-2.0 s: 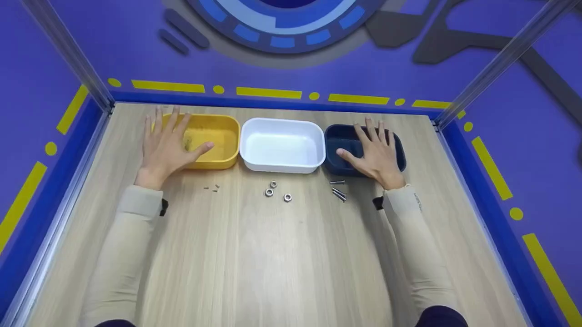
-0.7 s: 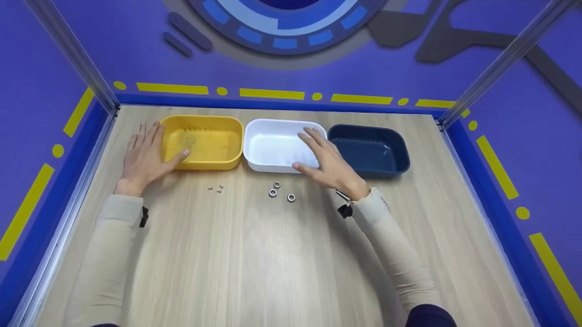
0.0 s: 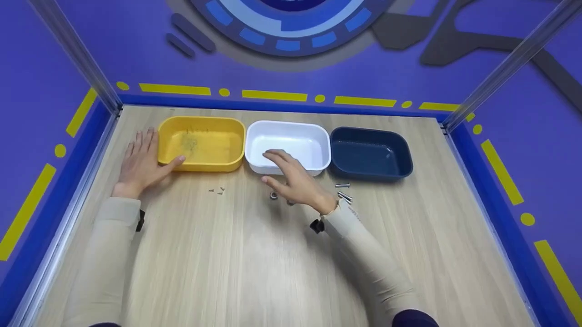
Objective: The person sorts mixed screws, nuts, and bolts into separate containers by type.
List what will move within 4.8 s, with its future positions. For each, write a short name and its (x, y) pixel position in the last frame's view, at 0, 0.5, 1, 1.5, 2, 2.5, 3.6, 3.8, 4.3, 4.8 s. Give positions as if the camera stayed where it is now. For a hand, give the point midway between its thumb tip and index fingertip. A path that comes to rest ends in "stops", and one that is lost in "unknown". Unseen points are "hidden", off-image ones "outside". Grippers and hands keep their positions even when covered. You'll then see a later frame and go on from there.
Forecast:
small screw: (222, 188) (222, 188) (222, 188) (222, 188) (221, 190) (221, 189) (218, 170) (216, 165) (216, 149) (213, 135)
right hand: (266, 169) (248, 179) (234, 189) (227, 189) (225, 193) (225, 191) (221, 172) (220, 167) (221, 151) (218, 138)

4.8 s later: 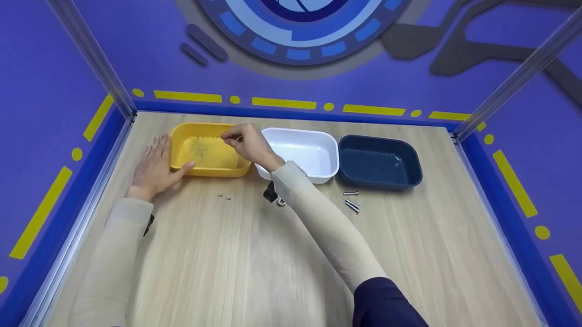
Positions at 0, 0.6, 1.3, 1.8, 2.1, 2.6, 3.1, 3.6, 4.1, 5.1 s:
small screw: (224, 141) (225, 138) (225, 160) stops
right hand: (228, 144) (230, 140) (230, 139) (231, 146) (230, 153) (230, 169) (231, 189) (231, 200) stops

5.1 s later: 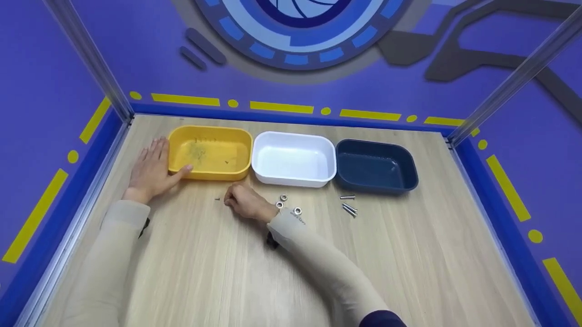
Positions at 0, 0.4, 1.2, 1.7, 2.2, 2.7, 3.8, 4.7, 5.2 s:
small screw: (226, 203) (226, 201) (223, 184) (222, 173) (223, 160) (222, 146) (225, 164) stops
right hand: (231, 206) (232, 204) (230, 188) (226, 177) (227, 163) (225, 149) (227, 146) (220, 172) (219, 185)

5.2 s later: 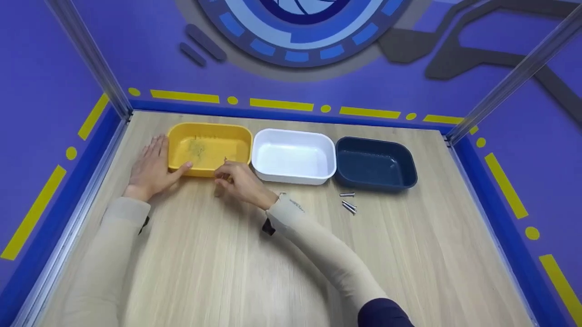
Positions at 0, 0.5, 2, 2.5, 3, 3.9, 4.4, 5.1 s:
small screw: (216, 195) (216, 195) (217, 198) (218, 197) (216, 192) (213, 181) (214, 167) (222, 142)
right hand: (219, 182) (217, 192) (221, 200) (222, 200) (224, 199) (219, 186) (218, 171) (226, 143)

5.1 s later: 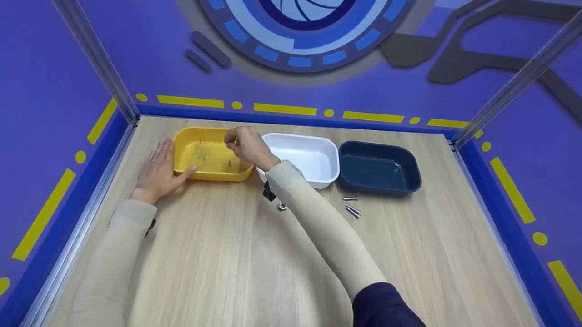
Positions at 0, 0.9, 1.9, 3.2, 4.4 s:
small screw: (226, 145) (229, 168) (229, 168) hidden hidden
right hand: (230, 147) (229, 142) (242, 147) (285, 175) (299, 203)

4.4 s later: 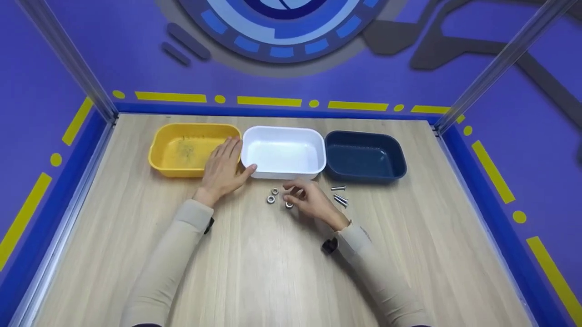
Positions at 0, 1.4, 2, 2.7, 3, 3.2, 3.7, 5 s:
silver hex nut: (289, 204) (288, 201) (284, 191) (284, 172) (283, 164) (282, 160) (279, 149) (274, 148)
right hand: (287, 196) (289, 207) (286, 196) (286, 177) (285, 168) (284, 165) (282, 153) (283, 143)

